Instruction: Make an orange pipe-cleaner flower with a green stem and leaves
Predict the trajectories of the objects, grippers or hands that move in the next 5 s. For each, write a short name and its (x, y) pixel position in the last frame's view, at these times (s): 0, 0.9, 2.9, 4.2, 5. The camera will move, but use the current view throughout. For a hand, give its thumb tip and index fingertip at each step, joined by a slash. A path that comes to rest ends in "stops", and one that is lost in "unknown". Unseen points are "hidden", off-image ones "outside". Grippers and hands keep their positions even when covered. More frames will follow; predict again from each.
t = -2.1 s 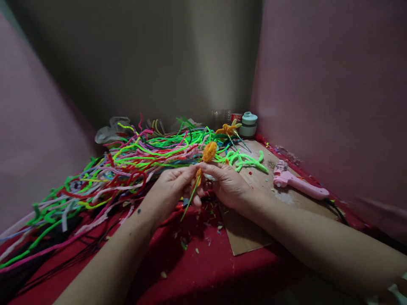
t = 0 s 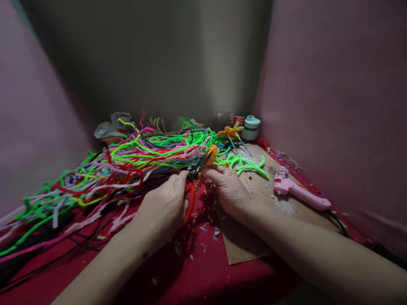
scissors with red and yellow handles: (194, 178) (196, 178) (191, 185) (192, 177) (142, 177)
left hand: (182, 193)/(188, 175) (181, 192)/(186, 177) (166, 207)/(181, 197) (171, 194)/(176, 184) (134, 185)/(135, 175)

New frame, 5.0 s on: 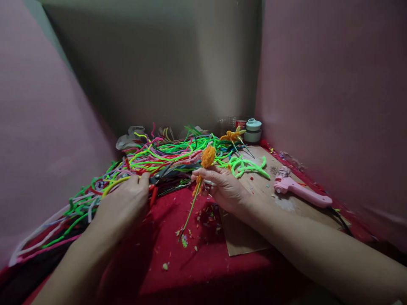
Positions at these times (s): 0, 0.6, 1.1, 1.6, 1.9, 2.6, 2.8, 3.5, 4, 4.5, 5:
orange pipe-cleaner flower with green stem: (202, 173) (201, 176) (203, 179) (209, 174) (203, 176) (214, 159) (214, 155) (209, 156) (200, 179) (198, 180) (197, 181)
scissors with red and yellow handles: (155, 180) (179, 186) (170, 182) (182, 196) (183, 196) (177, 201) stops
left hand: (148, 187)/(149, 179) (170, 195)/(178, 178) (164, 193)/(170, 175) (177, 202)/(182, 190) (180, 197)/(183, 190) (203, 172)/(205, 177) (205, 166)/(207, 171) (205, 168)/(207, 171) (196, 155)/(194, 164) (202, 164)/(196, 174) (201, 162)/(195, 173)
right hand: (199, 174)/(197, 173) (199, 174)/(195, 176) (203, 174)/(197, 176) (210, 167)/(203, 169) (202, 173)/(197, 174) (207, 164)/(203, 168) (208, 162)/(202, 163) (205, 164)/(203, 163) (197, 178)/(195, 177) (194, 186)/(197, 188) (193, 188)/(197, 190)

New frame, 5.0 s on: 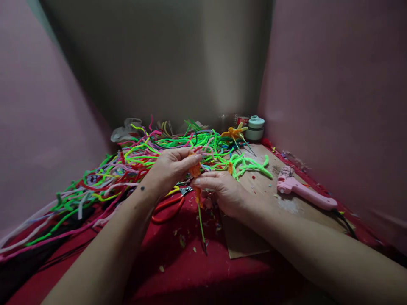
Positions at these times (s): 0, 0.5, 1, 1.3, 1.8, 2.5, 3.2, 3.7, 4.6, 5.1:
orange pipe-cleaner flower with green stem: (197, 178) (196, 182) (208, 167) (212, 161) (213, 159) (209, 154) (212, 158) (210, 160) (199, 177) (204, 177)
left hand: (203, 158)/(195, 170) (201, 158)/(195, 168) (208, 165)/(203, 168) (208, 176)/(205, 171) (204, 173)/(207, 177) (205, 164)/(209, 172) (211, 168)/(208, 175) (202, 166)/(201, 167) (188, 155)/(183, 161) (190, 157)/(185, 155)
right hand: (194, 186)/(198, 188) (192, 186)/(196, 192) (207, 164)/(205, 164) (209, 163)/(210, 165) (206, 164)/(205, 167) (206, 163)/(203, 166) (207, 163)/(206, 161) (207, 165)/(205, 163) (197, 178)/(194, 178) (204, 179)/(197, 179)

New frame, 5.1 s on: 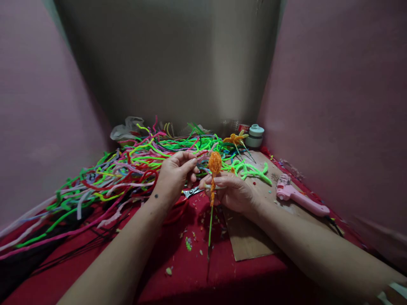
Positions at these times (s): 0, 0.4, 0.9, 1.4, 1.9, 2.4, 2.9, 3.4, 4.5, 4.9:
orange pipe-cleaner flower with green stem: (214, 180) (216, 185) (217, 184) (213, 182) (207, 185) (207, 187) (210, 187) (211, 187) (209, 197) (209, 198)
left hand: (201, 161)/(195, 158) (203, 160)/(199, 156) (198, 155)/(196, 156) (196, 162)/(194, 164) (203, 169)/(203, 171) (198, 170)/(198, 173) (196, 167)/(197, 170) (197, 165)/(198, 169) (198, 173)/(197, 176) (197, 173)/(198, 178)
right hand: (214, 183)/(207, 182) (218, 187)/(209, 190) (219, 186)/(213, 187) (216, 186)/(209, 189) (206, 192)/(202, 192) (207, 192)/(199, 194) (211, 190)/(204, 192) (213, 186)/(207, 191) (211, 198)/(204, 202) (212, 197)/(205, 202)

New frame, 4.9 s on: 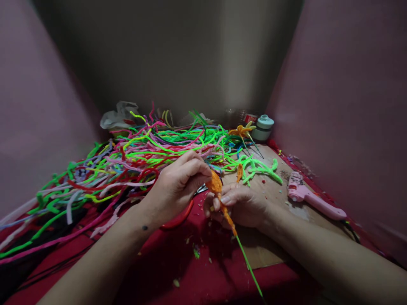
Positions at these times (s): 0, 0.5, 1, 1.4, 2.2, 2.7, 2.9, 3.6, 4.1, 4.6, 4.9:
orange pipe-cleaner flower with green stem: (223, 206) (221, 206) (222, 205) (218, 204) (242, 175) (233, 184) (230, 185) (224, 183) (222, 181) (223, 175) (223, 174)
scissors with red and yellow handles: (189, 203) (189, 203) (189, 203) (189, 203) (188, 199) (176, 168) (186, 173) (191, 176) (195, 178) (202, 181) (204, 183)
left hand: (207, 176)/(209, 182) (204, 178)/(205, 185) (207, 170)/(200, 177) (205, 172)/(203, 176) (177, 202)/(182, 197) (178, 178)/(183, 166) (180, 180)/(191, 164) (182, 183)/(193, 168) (182, 186)/(195, 168) (184, 194)/(197, 172) (183, 198)/(199, 176)
right hand: (224, 204)/(216, 209) (223, 204)/(216, 211) (223, 204)/(215, 210) (219, 203)/(211, 208) (245, 172)/(238, 174) (236, 183)/(227, 187) (231, 185)/(222, 189) (223, 184)/(219, 185) (221, 182)/(218, 184) (221, 180)/(214, 179) (220, 179)/(213, 178)

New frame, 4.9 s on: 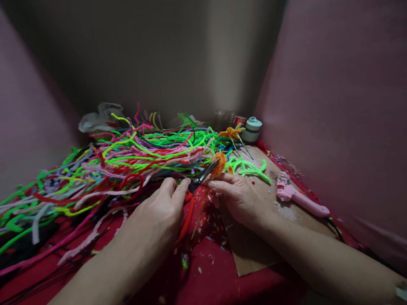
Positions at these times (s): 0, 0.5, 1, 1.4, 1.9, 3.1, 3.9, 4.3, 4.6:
orange pipe-cleaner flower with green stem: (211, 179) (213, 177) (213, 178) (214, 177) (213, 178) (214, 178) (211, 182) (209, 188) (207, 194)
scissors with red and yellow handles: (192, 188) (195, 191) (195, 193) (196, 191) (196, 190) (197, 190) (193, 188) (187, 195) (187, 198)
left hand: (169, 205)/(188, 181) (176, 208)/(189, 187) (176, 207)/(188, 189) (177, 205)/(189, 185) (175, 205)/(188, 184) (177, 204)/(189, 183) (174, 201)/(186, 178) (175, 200)/(178, 200) (175, 202)/(179, 199)
right hand: (209, 184)/(201, 183) (209, 186)/(202, 185) (209, 187)/(202, 181) (209, 187)/(202, 183) (208, 187)/(200, 180) (207, 190)/(199, 184) (206, 188)/(204, 192) (207, 193)/(202, 192) (205, 201)/(197, 198)

